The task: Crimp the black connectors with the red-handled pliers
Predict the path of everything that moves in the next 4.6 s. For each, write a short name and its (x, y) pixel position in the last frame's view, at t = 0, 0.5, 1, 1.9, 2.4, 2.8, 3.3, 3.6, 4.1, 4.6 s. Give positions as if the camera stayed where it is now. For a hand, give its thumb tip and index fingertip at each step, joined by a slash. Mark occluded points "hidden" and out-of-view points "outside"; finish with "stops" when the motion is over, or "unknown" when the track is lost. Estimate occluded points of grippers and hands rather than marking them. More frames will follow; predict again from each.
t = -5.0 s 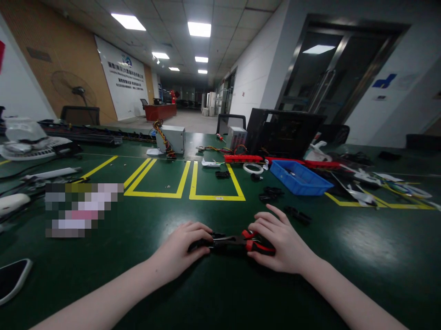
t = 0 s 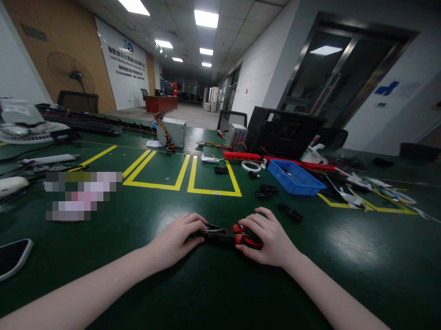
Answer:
right hand: (239, 244)/(238, 225) (240, 244)/(238, 225) (241, 242)/(240, 224) (245, 237)/(243, 217) (242, 240)/(240, 222) (240, 242)/(239, 225) (245, 241)/(241, 221) (243, 242)/(239, 224) (245, 243)/(241, 221) (245, 243)/(241, 226)

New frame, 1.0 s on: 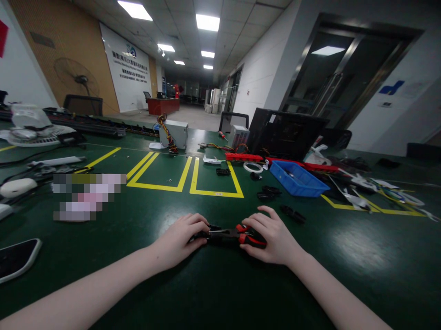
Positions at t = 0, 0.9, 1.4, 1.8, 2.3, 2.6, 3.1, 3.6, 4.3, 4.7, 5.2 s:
red-handled needle-nose pliers: (238, 234) (242, 229) (238, 234) (237, 235) (240, 234) (238, 235) (240, 234) (239, 235) (240, 232) (244, 219) (245, 216)
right hand: (243, 243)/(241, 225) (247, 238)/(245, 218) (243, 242)/(241, 223) (242, 244)/(240, 226) (246, 242)/(243, 222) (244, 244)/(241, 225) (247, 244)/(243, 222) (246, 244)/(243, 227) (246, 239)/(243, 220) (248, 227)/(252, 214) (250, 226)/(249, 222)

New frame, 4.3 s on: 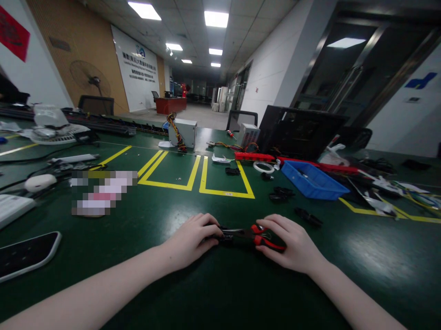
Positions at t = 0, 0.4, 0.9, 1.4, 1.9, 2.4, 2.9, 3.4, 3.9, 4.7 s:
red-handled needle-nose pliers: (254, 236) (257, 222) (258, 219) (257, 220) (253, 238) (250, 237) (251, 238) (252, 236) (249, 239) (252, 240)
right hand: (260, 243)/(257, 223) (262, 230)/(266, 217) (263, 229)/(263, 225) (257, 227)/(258, 215) (257, 245)/(256, 225) (255, 246)/(252, 227) (255, 246)/(251, 229) (256, 245)/(252, 229) (250, 250)/(248, 230) (254, 248)/(252, 232)

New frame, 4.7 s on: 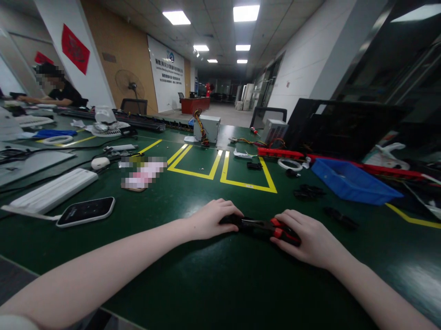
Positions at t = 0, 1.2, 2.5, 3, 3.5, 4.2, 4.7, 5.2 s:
left hand: (237, 229)/(243, 218) (239, 235)/(247, 230) (239, 232)/(249, 230) (237, 233)/(246, 231) (238, 234)/(246, 230) (237, 233)/(244, 229) (237, 234)/(245, 229) (238, 234)/(245, 225)
right hand: (274, 236)/(273, 222) (286, 230)/(274, 219) (267, 234)/(276, 228) (265, 234)/(276, 228) (265, 233)/(277, 228) (276, 219)/(277, 226) stops

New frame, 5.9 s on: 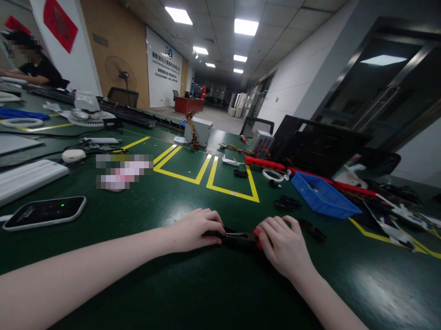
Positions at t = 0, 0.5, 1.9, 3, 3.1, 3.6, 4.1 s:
red-handled needle-nose pliers: (256, 238) (255, 238) (253, 239) (258, 228) stops
right hand: (260, 226)/(257, 232) (259, 226)/(257, 232) (255, 226)/(255, 232) (264, 218)/(260, 223) (272, 216)/(265, 223) (264, 225)/(268, 236) (264, 239)/(268, 222)

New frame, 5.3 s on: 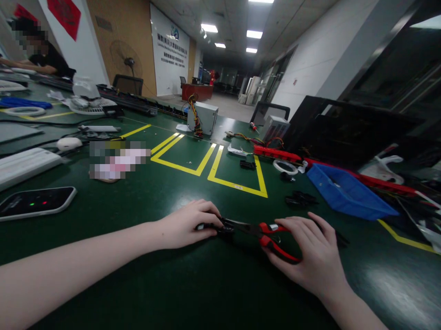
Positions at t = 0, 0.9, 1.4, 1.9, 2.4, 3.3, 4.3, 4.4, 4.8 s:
red-handled needle-nose pliers: (261, 234) (255, 239) stops
black connector: (220, 227) (219, 226) (218, 226) (216, 224) (212, 226) (210, 234) stops
left hand: (213, 233)/(224, 230) (212, 233)/(222, 231) (214, 235)/(218, 227) (215, 235)/(225, 215) (219, 247)/(225, 211) (213, 260)/(226, 220) (208, 258)/(217, 230) stops
right hand: (269, 246)/(273, 223) (262, 251)/(266, 232) (264, 250)/(269, 230) stops

